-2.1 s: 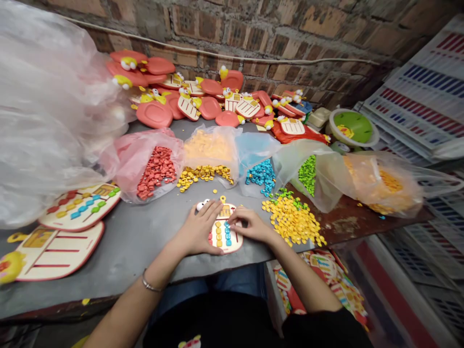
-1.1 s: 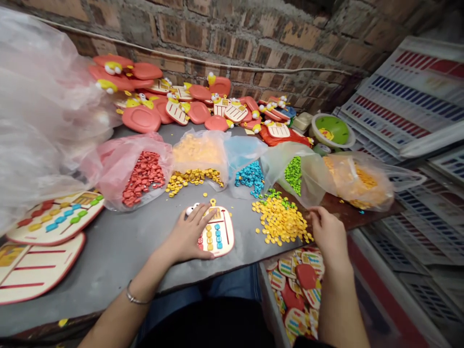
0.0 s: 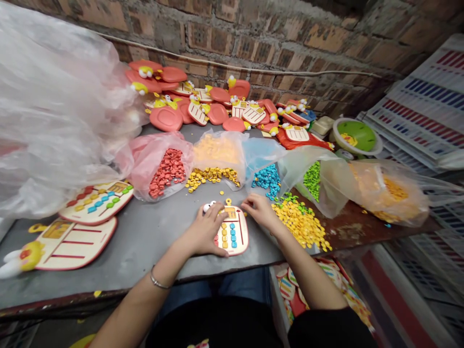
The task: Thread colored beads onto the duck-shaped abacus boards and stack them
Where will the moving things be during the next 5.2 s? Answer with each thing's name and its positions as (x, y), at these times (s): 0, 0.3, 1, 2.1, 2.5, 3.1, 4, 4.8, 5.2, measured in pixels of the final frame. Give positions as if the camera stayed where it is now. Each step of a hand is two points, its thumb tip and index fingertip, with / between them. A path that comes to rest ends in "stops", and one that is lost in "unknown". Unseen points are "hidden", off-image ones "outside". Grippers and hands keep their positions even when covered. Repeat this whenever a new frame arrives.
green bead: hidden hidden hidden hidden (252, 213) (248, 218) (241, 227) stops
right hand: (241, 203)/(244, 208) (275, 248)/(281, 258) unknown

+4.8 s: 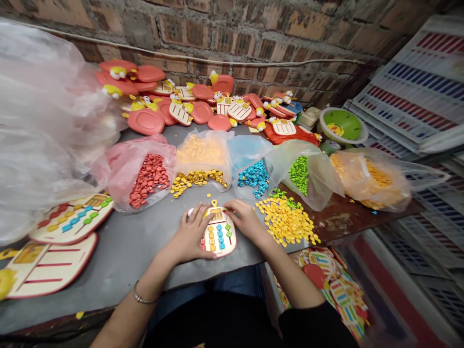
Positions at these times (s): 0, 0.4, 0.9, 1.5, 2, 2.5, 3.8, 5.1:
green bead: (224, 210) (225, 218) (226, 228) stops
green bead: hidden hidden hidden (224, 211) (225, 218) (225, 218) (226, 227) (226, 227)
right hand: (229, 212)/(223, 210) (226, 223)/(223, 223) (276, 189)/(272, 189) (225, 213)/(224, 216) (224, 218)/(226, 220) (230, 219)/(227, 222) (224, 260)/(223, 218) (236, 209)/(234, 211)

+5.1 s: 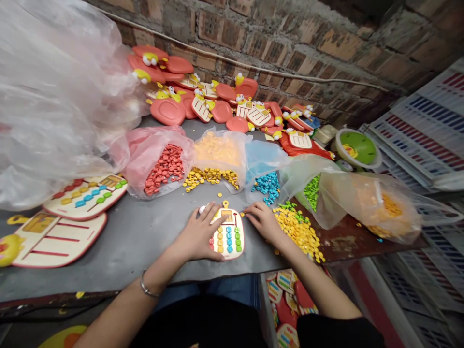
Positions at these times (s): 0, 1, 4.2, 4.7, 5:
cream duck abacus board with red slots: (299, 140) (299, 140) hidden hidden (251, 214)

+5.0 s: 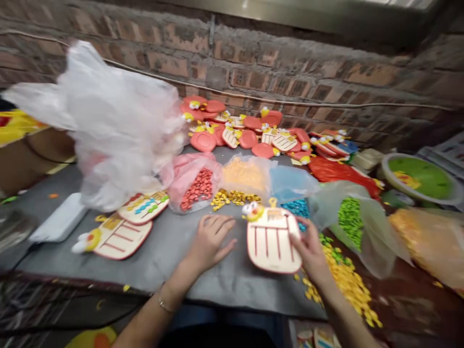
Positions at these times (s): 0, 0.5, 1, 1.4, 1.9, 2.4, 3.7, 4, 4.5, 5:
cream duck abacus board with red slots: (274, 240) (233, 260) (234, 255) stops
red bead: hidden hidden hidden hidden hidden (243, 242) (223, 267) stops
left hand: (234, 237)/(236, 224) (223, 288)/(228, 240) (225, 284)/(225, 230) (224, 283)/(225, 232) (224, 283)/(227, 231) (227, 282)/(226, 228) (226, 287)/(229, 235) stops
right hand: (290, 229)/(293, 215) (220, 211)/(216, 210) (214, 201)/(211, 203) (196, 210)/(191, 210) (238, 222)/(234, 221) (242, 241)/(240, 246) (246, 232)/(245, 234) (246, 240)/(244, 244) (247, 239)/(243, 239) (244, 236)/(241, 238)

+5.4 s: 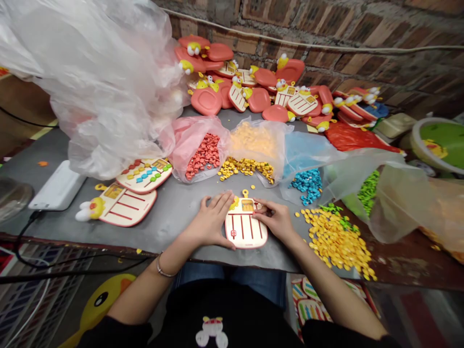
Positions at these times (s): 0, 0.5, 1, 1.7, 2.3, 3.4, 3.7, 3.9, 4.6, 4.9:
red bead: (255, 212) (251, 211) (245, 218) (235, 229) stops
red bead: hidden hidden hidden hidden hidden (257, 210) (237, 212) (235, 226) stops
right hand: (253, 214)/(252, 199) (248, 213)/(251, 211) (231, 223)/(242, 221) (235, 229)/(228, 224) (188, 173)/(182, 173) (260, 214)/(255, 213) (239, 214)/(235, 211) (235, 226)/(232, 221) (212, 172)/(207, 176) (255, 194)/(250, 196)

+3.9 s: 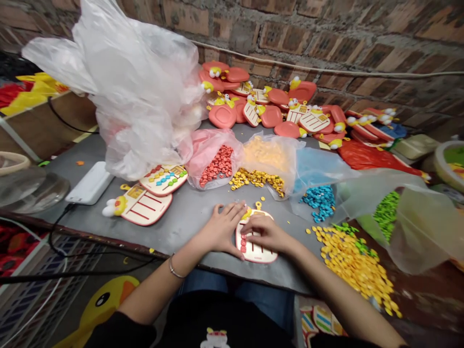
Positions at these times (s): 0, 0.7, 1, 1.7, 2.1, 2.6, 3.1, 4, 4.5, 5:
red bead: hidden hidden (262, 205) (269, 217) (268, 218) (261, 225) (252, 230) stops
yellow bead: hidden hidden hidden hidden hidden hidden hidden (276, 219) (258, 228) (258, 250)
left hand: (248, 257)/(248, 210) (248, 258)/(248, 209) (248, 257)/(249, 208) (248, 255)/(249, 209) (248, 254)/(249, 208) (248, 257)/(249, 209) (252, 260)/(259, 210) (250, 260)/(262, 223) (250, 261)/(263, 223) (250, 258)/(259, 223)
right hand: (245, 235)/(241, 230) (225, 181)/(220, 184) (265, 205)/(260, 206) (271, 221)/(267, 222) (272, 220)/(265, 220) (264, 228)/(258, 228) (259, 204)/(255, 202) (279, 222)/(276, 225) (262, 231)/(259, 226) (325, 248)/(317, 246)

